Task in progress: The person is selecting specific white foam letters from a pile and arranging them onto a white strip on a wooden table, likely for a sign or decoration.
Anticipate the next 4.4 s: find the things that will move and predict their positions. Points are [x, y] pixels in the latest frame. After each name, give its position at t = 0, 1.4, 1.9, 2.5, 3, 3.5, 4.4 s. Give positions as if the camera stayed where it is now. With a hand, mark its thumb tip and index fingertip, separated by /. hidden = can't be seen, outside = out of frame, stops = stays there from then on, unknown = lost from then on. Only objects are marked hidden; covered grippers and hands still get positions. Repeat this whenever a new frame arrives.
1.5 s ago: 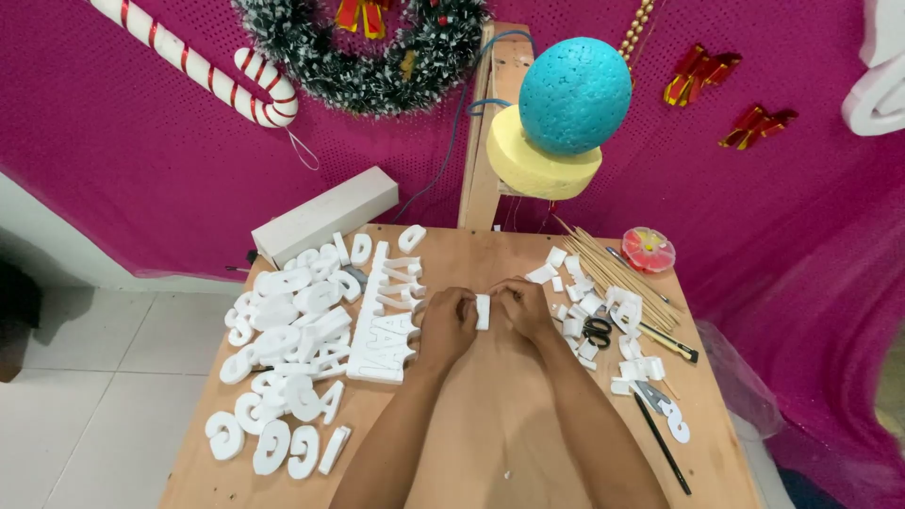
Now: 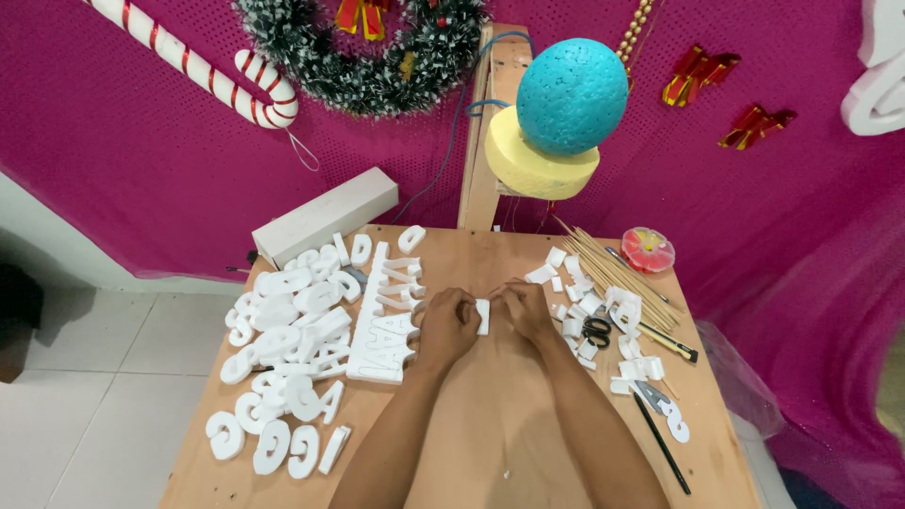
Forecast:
small white foam letter block: [482, 317] [483, 322] [483, 328] [478, 343] [442, 333] [301, 315] [329, 322]
left hand: [473, 311]/[471, 304] [473, 316]/[471, 310] [473, 320]/[472, 312] [487, 351]/[477, 325] [446, 352]/[430, 323] [308, 314]/[291, 297] [416, 382]/[392, 349]
right hand: [502, 286]/[486, 297] [501, 289]/[487, 303] [498, 293]/[489, 311] [519, 319]/[506, 318] [528, 325]/[516, 321] [544, 318]/[516, 322] [546, 316]/[520, 315]

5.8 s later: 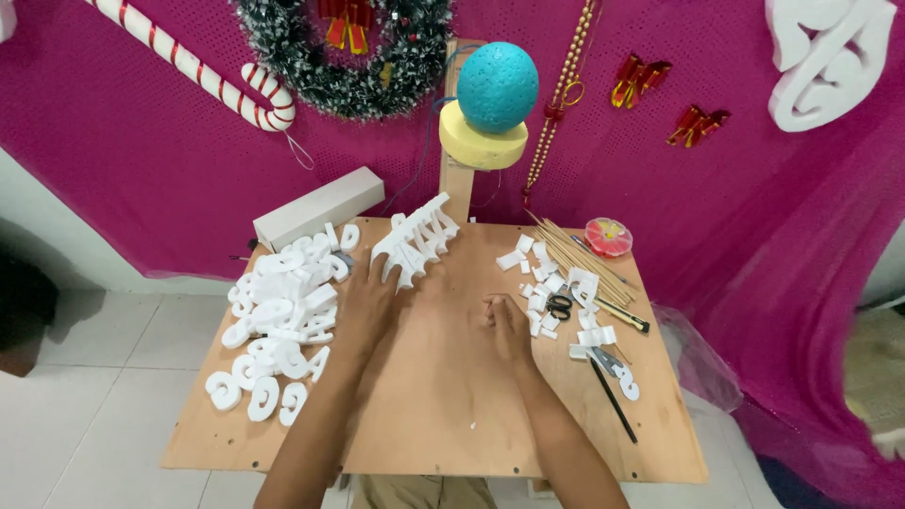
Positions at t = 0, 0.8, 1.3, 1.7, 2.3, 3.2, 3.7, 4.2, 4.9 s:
long white foam strip with jagged cutouts: [413, 243] [430, 252] [436, 257] [439, 257] [443, 255] [446, 259] stops
left hand: [396, 290]/[398, 269] [413, 297]/[409, 272] [414, 304]/[412, 271] [422, 289]/[417, 271] [428, 288]/[420, 270] stops
right hand: [499, 297]/[485, 302] [480, 308]/[479, 307] [479, 306]/[478, 299] [482, 276]/[478, 261] [477, 271]/[468, 257] [479, 267]/[466, 251] [476, 264]/[467, 244] stops

